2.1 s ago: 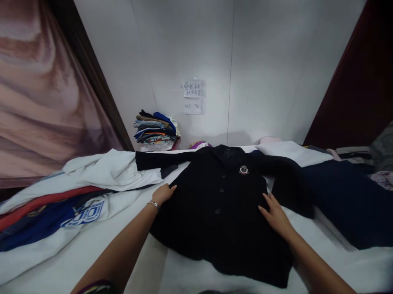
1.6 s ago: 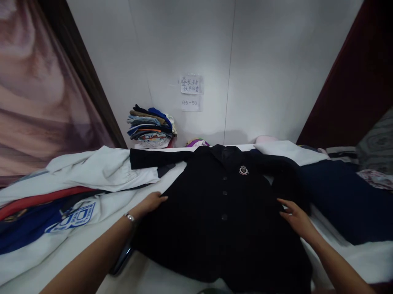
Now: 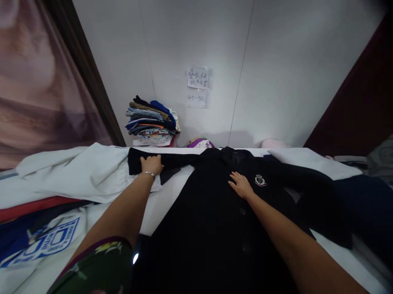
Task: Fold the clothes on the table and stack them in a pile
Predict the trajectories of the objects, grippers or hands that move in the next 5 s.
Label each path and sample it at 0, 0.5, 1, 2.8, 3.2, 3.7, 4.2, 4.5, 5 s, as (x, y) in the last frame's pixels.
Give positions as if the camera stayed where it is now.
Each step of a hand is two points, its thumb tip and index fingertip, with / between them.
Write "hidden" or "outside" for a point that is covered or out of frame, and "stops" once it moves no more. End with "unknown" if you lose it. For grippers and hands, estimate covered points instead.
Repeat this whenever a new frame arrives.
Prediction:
black blazer with crest: (221, 222) (220, 217) (220, 217) (237, 226) (237, 225) (238, 233) (249, 235) (224, 223) (218, 225)
left hand: (163, 164)/(163, 159) (167, 156)/(170, 150) (208, 180)/(202, 171) unknown
right hand: (229, 182)/(229, 175) (228, 183)/(227, 175) (225, 180)/(226, 173) (290, 235)/(279, 224) (303, 240)/(298, 223) (326, 258)/(321, 240) (296, 258)/(288, 219) (242, 264)/(232, 233) (247, 196)/(247, 181)

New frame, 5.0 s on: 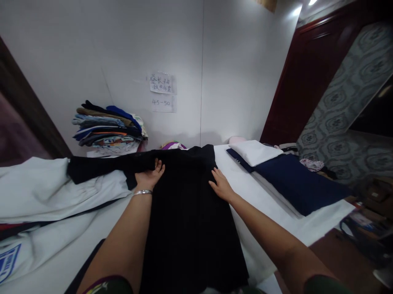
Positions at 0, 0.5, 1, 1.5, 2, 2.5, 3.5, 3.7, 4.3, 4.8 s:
black blazer with crest: (187, 212) (188, 211) (186, 208) (187, 205) (186, 206) (184, 213) (183, 220) (181, 219) (189, 220) (190, 219)
left hand: (139, 163)/(152, 157) (176, 176)/(187, 173) (209, 196)/(206, 194) (208, 197)/(207, 195) (208, 197)/(208, 195) (206, 196)/(206, 193) (175, 186)/(176, 180) (156, 200)/(159, 192) (205, 193)/(198, 194) (192, 195)/(188, 196)
right hand: (209, 183)/(209, 172) (207, 177)/(205, 172) (198, 172)/(200, 166) (203, 160)/(206, 155) (203, 164)/(206, 161) (213, 212)/(211, 198) (206, 254)/(198, 232) (207, 253)/(198, 231) (207, 253)/(199, 231) (212, 245)/(203, 237)

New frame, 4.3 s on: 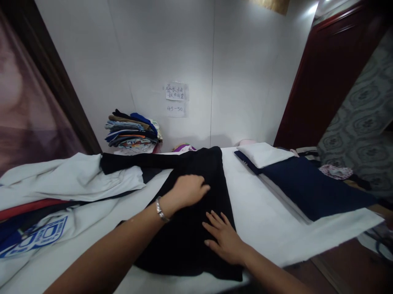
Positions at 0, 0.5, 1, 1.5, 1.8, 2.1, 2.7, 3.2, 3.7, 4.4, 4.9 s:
black blazer with crest: (192, 211) (193, 212) (196, 209) (195, 210) (192, 210) (192, 205) (192, 202) (192, 200) (192, 201) (191, 209) (191, 210)
left hand: (206, 187)/(201, 188) (197, 191)/(193, 192) (206, 185)/(206, 188) (201, 189)/(204, 195) (201, 193)/(206, 198) (210, 200)/(208, 207) (206, 197)/(201, 212) (209, 204)/(202, 215) (209, 206)/(204, 214) (207, 206)/(203, 212) (203, 199)/(201, 207)
right hand: (206, 244)/(201, 224) (211, 236)/(203, 229) (225, 208)/(224, 198) (220, 183)/(218, 176) (207, 164)/(211, 156) (201, 166)/(205, 161) (209, 159)/(213, 155) (208, 162)/(211, 159) (207, 159)/(212, 156) (212, 177)/(214, 171) (217, 216)/(217, 201)

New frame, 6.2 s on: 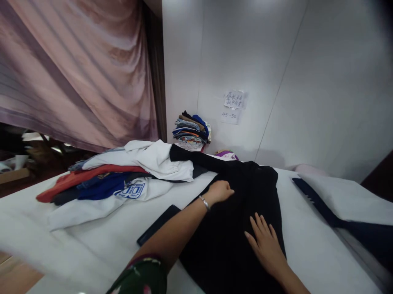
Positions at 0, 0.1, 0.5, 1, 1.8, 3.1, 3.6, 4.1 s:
black blazer with crest: (233, 219) (232, 218) (229, 215) (227, 215) (238, 228) (239, 233) (235, 232) (248, 229)
left hand: (231, 191)/(228, 193) (216, 175)/(215, 174) (182, 158)/(183, 152) (193, 139)/(193, 138) (242, 201)/(241, 195) (242, 197)/(245, 199) (205, 201)/(201, 195) (256, 223)/(254, 213)
right hand: (246, 233)/(249, 217) (246, 233)/(249, 217) (247, 233)/(249, 217) (246, 232)/(249, 217) (255, 211)/(252, 204) (259, 201)/(255, 195) (298, 139)/(288, 143) (364, 144)/(356, 142)

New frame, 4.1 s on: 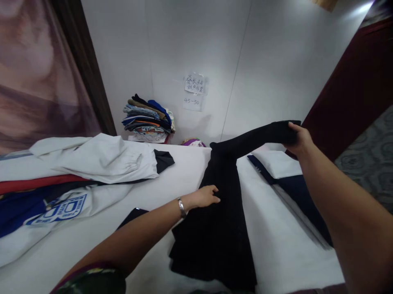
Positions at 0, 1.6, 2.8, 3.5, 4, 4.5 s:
black blazer with crest: (216, 208) (216, 200) (215, 207) (212, 209) (218, 207) (215, 201)
left hand: (222, 201)/(220, 194) (215, 173)/(213, 171) (207, 190)/(201, 185) (196, 191)/(194, 185) (215, 204)/(212, 189) (216, 206)/(213, 189)
right hand: (287, 125)/(283, 125) (221, 155)/(222, 156) (218, 174)/(219, 169) (203, 216)/(204, 197) (217, 196)/(213, 201) (209, 156)/(212, 150)

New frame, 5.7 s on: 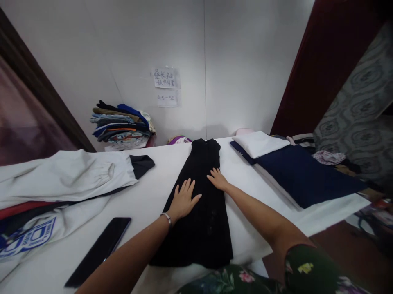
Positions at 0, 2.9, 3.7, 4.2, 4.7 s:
black blazer with crest: (198, 200) (179, 197) (182, 199) stops
right hand: (207, 175)/(210, 169) (272, 190)/(272, 185) (256, 181)/(250, 180) (235, 164)/(234, 162) (241, 161)/(241, 163)

